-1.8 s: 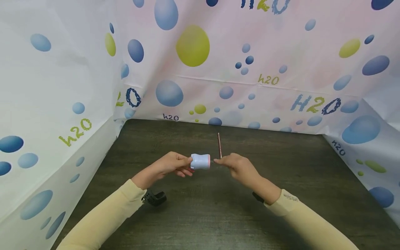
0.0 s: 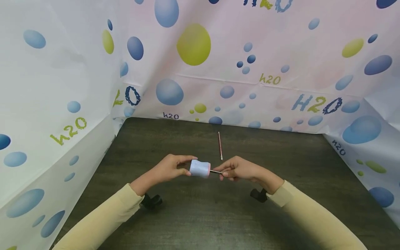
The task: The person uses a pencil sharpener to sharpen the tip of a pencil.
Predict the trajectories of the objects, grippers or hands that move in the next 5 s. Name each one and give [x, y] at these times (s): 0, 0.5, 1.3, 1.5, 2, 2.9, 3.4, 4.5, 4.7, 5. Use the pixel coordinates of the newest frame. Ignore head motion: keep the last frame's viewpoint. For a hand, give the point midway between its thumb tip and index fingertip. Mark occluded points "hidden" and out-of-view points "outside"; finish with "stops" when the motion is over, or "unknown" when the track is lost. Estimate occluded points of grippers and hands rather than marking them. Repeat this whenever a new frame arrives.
blue and pink pencil sharpener: [200, 169] [200, 161] [200, 164] [200, 166] [198, 163] [200, 168] [200, 157] [201, 170] [201, 166] [201, 160]
black pencil: [222, 173] [222, 166] [221, 167] [221, 169] [220, 168] [221, 171] [222, 162] [222, 173] [221, 170] [221, 161]
left hand: [193, 166] [190, 156] [190, 162] [191, 164] [189, 157] [193, 167] [189, 155] [193, 168] [194, 164] [190, 157]
right hand: [218, 172] [217, 167] [217, 168] [216, 170] [215, 168] [217, 171] [218, 163] [216, 172] [217, 170] [219, 163]

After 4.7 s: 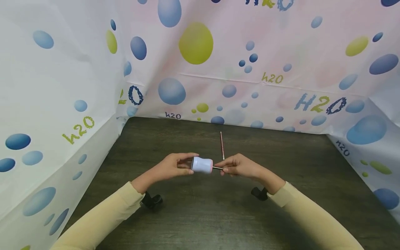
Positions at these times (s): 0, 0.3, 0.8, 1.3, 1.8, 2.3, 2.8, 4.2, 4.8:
blue and pink pencil sharpener: [202, 165] [203, 159] [200, 161] [204, 168] [202, 158] [201, 162] [203, 165] [187, 153] [183, 152]
black pencil: [223, 169] [223, 160] [220, 162] [226, 173] [224, 160] [221, 163] [223, 168] [231, 160] [236, 155]
left hand: [196, 163] [192, 156] [191, 161] [196, 166] [191, 154] [195, 162] [195, 163] [180, 153] [176, 152]
right hand: [218, 169] [221, 162] [220, 163] [219, 171] [219, 162] [221, 163] [217, 168] [229, 160] [235, 153]

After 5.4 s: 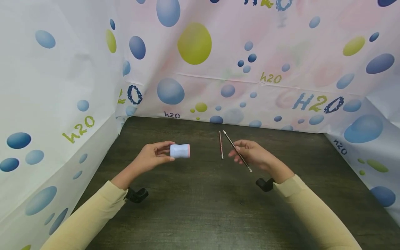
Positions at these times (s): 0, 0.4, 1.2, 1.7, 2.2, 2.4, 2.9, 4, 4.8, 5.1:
black pencil: [237, 151] [234, 147] [219, 139] [211, 136] [205, 137] [204, 137] [202, 138] [203, 144] stops
right hand: [233, 148] [230, 143] [218, 135] [210, 131] [205, 132] [204, 133] [202, 134] [203, 141] stops

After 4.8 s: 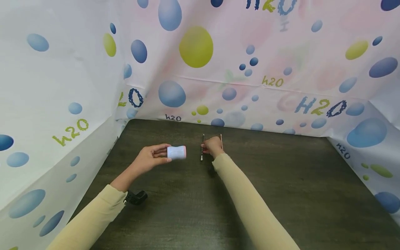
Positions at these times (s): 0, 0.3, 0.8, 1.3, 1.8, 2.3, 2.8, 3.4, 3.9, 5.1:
blue and pink pencil sharpener: [177, 152] [176, 152] [176, 153] [174, 152] [174, 151] [173, 147] [170, 141] [170, 133] [173, 134] [176, 142]
left hand: [170, 153] [169, 153] [169, 153] [167, 152] [168, 153] [167, 150] [167, 145] [169, 136] [172, 138] [174, 145]
right hand: [202, 144] [202, 144] [202, 146] [203, 143] [208, 140] [216, 147] [234, 158] [246, 171] [250, 180] [248, 183]

